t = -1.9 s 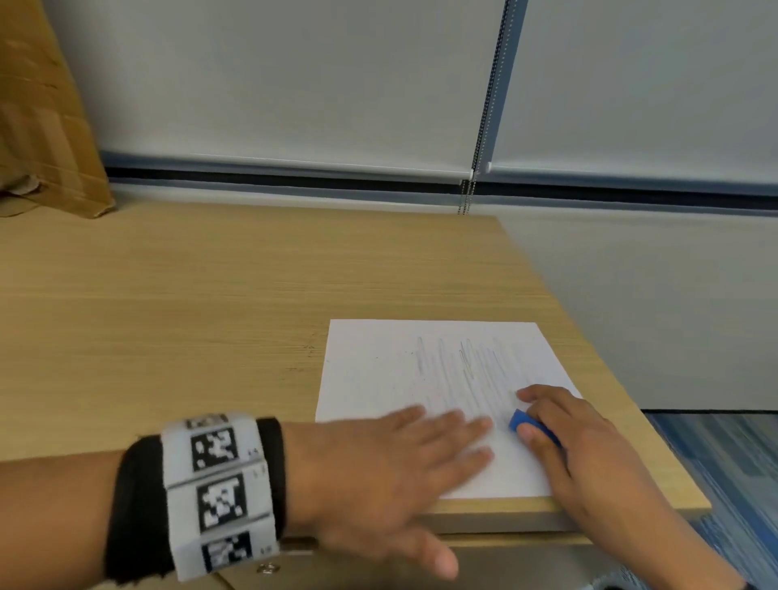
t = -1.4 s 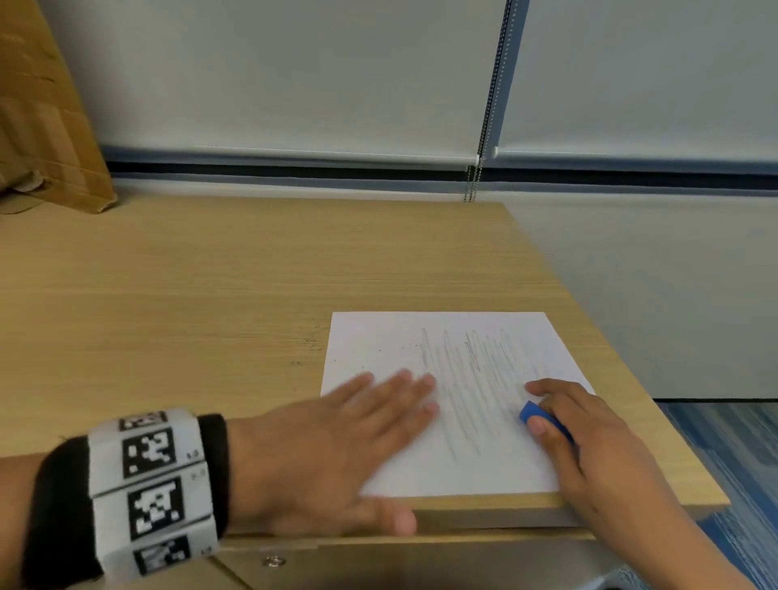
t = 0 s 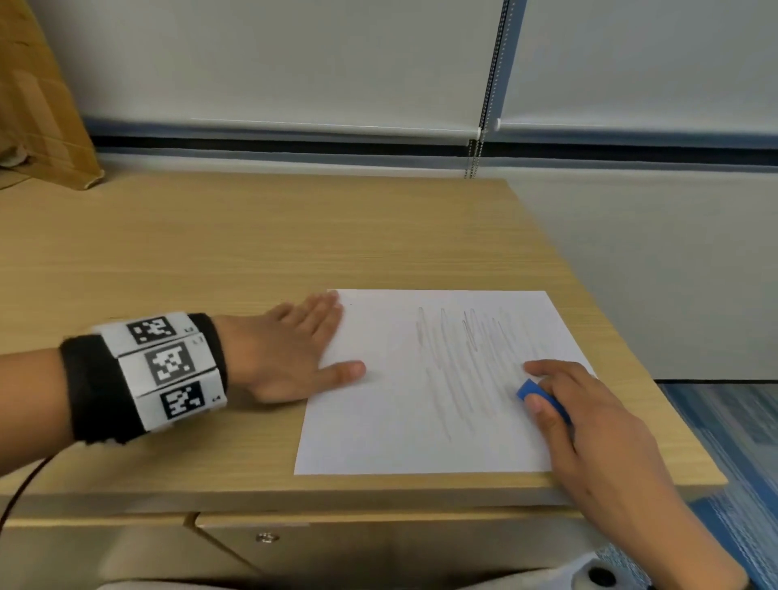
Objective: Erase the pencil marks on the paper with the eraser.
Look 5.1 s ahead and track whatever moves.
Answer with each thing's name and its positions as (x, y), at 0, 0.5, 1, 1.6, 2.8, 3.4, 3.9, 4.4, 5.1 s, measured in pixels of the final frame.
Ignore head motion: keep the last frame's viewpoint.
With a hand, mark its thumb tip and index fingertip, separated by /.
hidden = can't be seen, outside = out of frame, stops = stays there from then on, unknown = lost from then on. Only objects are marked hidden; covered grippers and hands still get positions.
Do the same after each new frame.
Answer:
blue eraser: (541, 398) (541, 399) (535, 399) (442, 301) (425, 297) (428, 334) (426, 295) (438, 333) (428, 317)
left hand: (368, 372)/(346, 306) (358, 407)/(361, 326) (408, 373)/(402, 300) (401, 375)/(410, 286) stops
right hand: (539, 398)/(520, 396) (536, 398)/(518, 391) (521, 397)/(516, 393) (433, 300)/(445, 302) (417, 306)/(432, 300) (421, 343)/(436, 339) (417, 299)/(439, 302) (431, 338)/(463, 336) (422, 319)/(453, 324)

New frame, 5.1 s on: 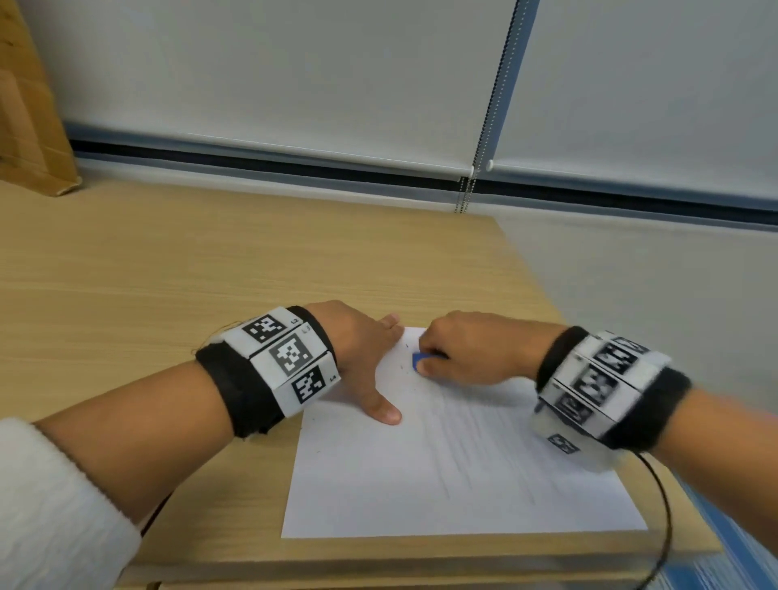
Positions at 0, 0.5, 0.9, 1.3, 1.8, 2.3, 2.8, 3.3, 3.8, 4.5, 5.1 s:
blue eraser: (424, 360) (445, 431) (444, 430) (433, 405) (425, 415) (436, 473) (438, 456) (450, 470) (422, 378) (414, 347) (421, 366)
left hand: (394, 423)/(400, 323) (395, 422)/(412, 299) (390, 395)/(398, 318) (403, 473)/(413, 367) (391, 477)/(407, 369) (391, 478)/(411, 361) (394, 479)/(405, 352) (393, 481)/(402, 352) (391, 478)/(401, 343) stops
right hand: (417, 362)/(450, 370) (429, 437)/(464, 434) (430, 436)/(461, 437) (414, 390)/(460, 404) (410, 421)/(454, 425) (419, 462)/(457, 463) (424, 460)/(464, 458) (428, 484)/(466, 477) (410, 380)/(447, 384) (398, 342)/(434, 350) (407, 363)/(447, 366)

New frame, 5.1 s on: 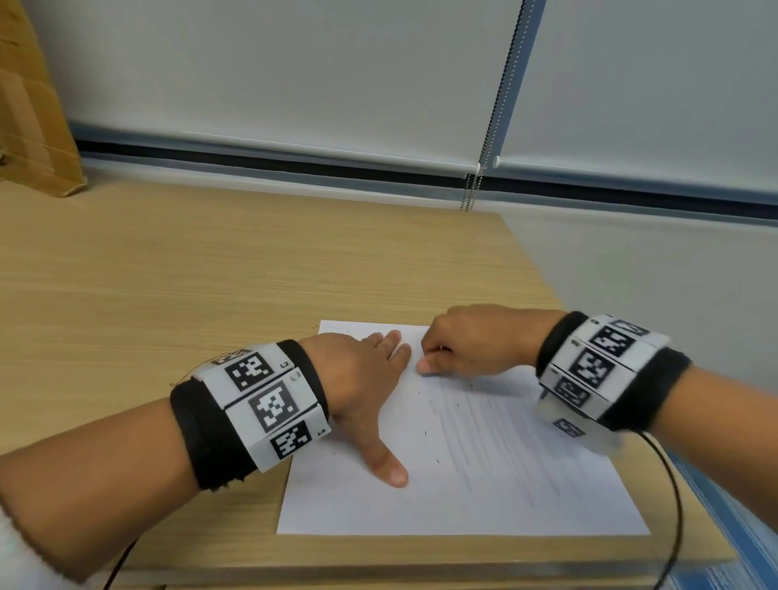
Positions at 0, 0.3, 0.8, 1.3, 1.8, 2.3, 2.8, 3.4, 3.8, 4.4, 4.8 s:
blue eraser: (428, 367) (435, 383) (432, 365) (440, 394) (439, 400) (438, 409) (447, 442) (474, 480) (444, 345) (438, 363) (442, 352)
left hand: (396, 483)/(409, 340) (394, 485)/(415, 344) (395, 484)/(417, 343) (394, 485)/(416, 344) (392, 484)/(421, 347) (393, 486)/(424, 349) (390, 483)/(420, 346) (392, 486)/(419, 347) (392, 485)/(419, 348) (393, 482)/(421, 344) (418, 462)/(421, 346)
right hand: (414, 365)/(455, 368) (420, 379)/(461, 381) (415, 356)/(453, 364) (432, 401)/(471, 401) (426, 399)/(466, 398) (429, 412)/(464, 417) (430, 437)/(469, 436) (462, 487)/(496, 484) (428, 338)/(462, 348) (426, 357)/(461, 362) (438, 346)/(465, 356)

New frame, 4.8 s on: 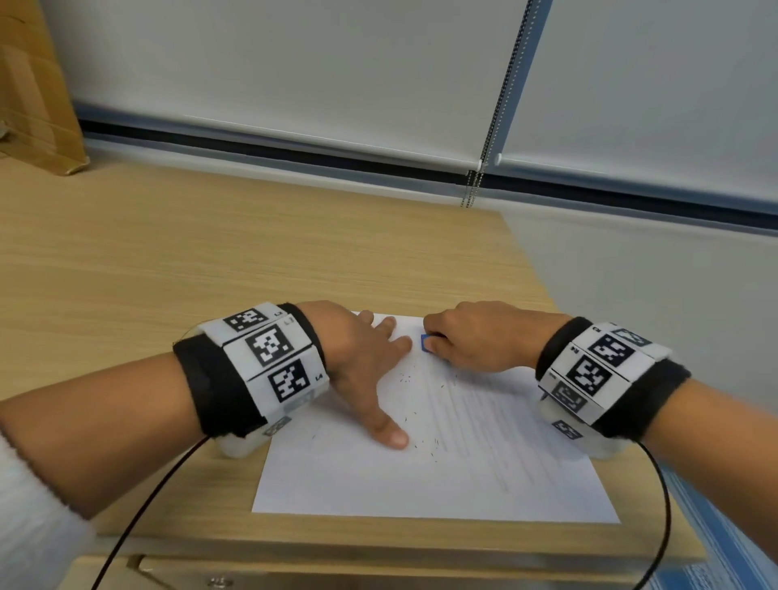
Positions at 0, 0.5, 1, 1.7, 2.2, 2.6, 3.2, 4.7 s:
blue eraser: (428, 343) (424, 355) (422, 364) (433, 355) (433, 366) (437, 412) (416, 388) (446, 414)
left hand: (395, 448)/(408, 336) (386, 448)/(408, 326) (382, 447)/(416, 330) stops
right hand: (424, 337)/(450, 348) (418, 352)/(440, 354) (417, 360)/(438, 362) (426, 350)/(455, 357) (429, 364)/(459, 373) (434, 408)/(459, 411) (411, 382)/(433, 387) (440, 413)/(466, 413)

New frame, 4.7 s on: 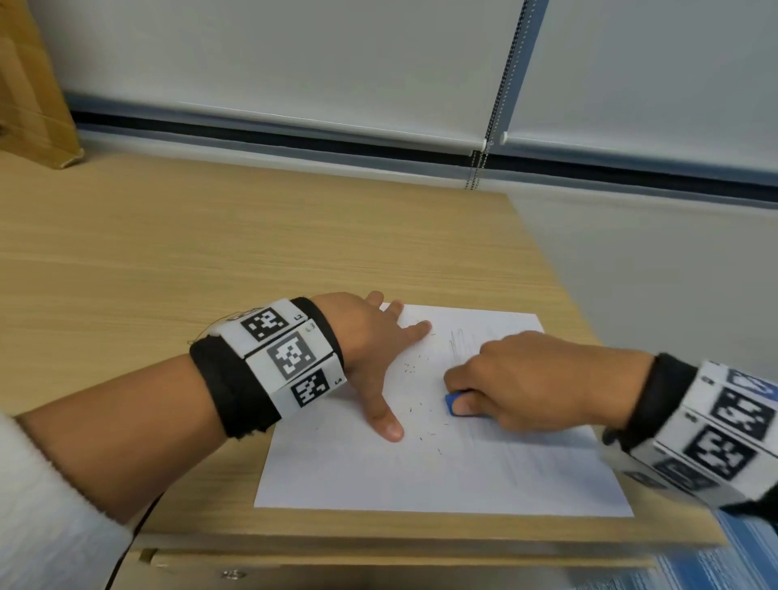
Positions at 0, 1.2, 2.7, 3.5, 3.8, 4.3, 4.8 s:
blue eraser: (456, 403) (452, 402) (470, 446) (559, 473) stops
left hand: (389, 438)/(428, 319) (387, 438)/(423, 317) (408, 472)/(443, 345) (402, 472)/(421, 347) outside/(524, 469) outside/(495, 450) (512, 451)/(497, 358)
right hand: (449, 402)/(477, 402) (444, 398)/(478, 403) (469, 442)/(489, 442) (564, 480)/(536, 475) (565, 469)/(541, 480) (574, 469)/(545, 482) (574, 470)/(545, 476)

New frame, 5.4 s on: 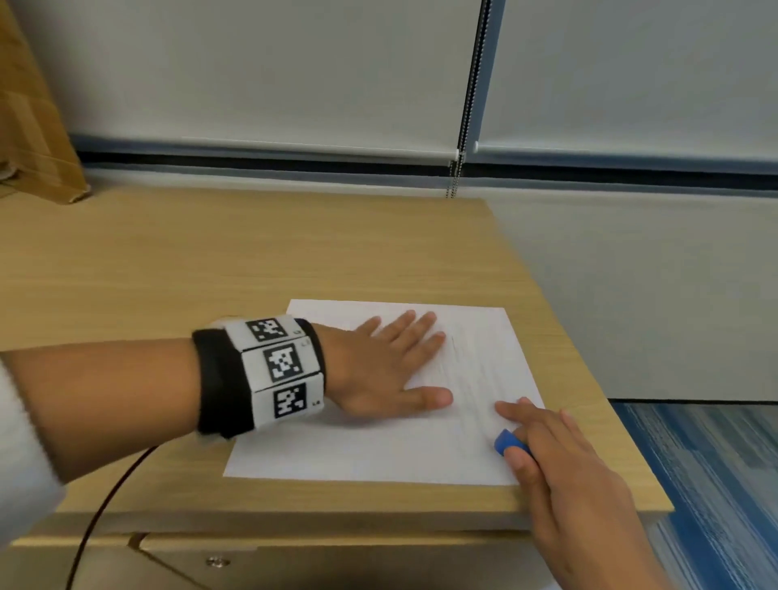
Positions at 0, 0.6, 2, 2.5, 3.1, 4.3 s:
blue eraser: (509, 444) (511, 443) (509, 444) (506, 437) (425, 317) (416, 315)
left hand: (448, 399)/(440, 336) (456, 435)/(448, 360) (347, 367)/(341, 313) (407, 387)/(398, 317) (407, 390)/(414, 308) (404, 385)/(413, 300)
right hand: (519, 440)/(499, 453) (520, 441)/(498, 448) (512, 446)/(493, 447) (507, 445)/(488, 439) (413, 319)/(429, 321) (408, 310)/(434, 318)

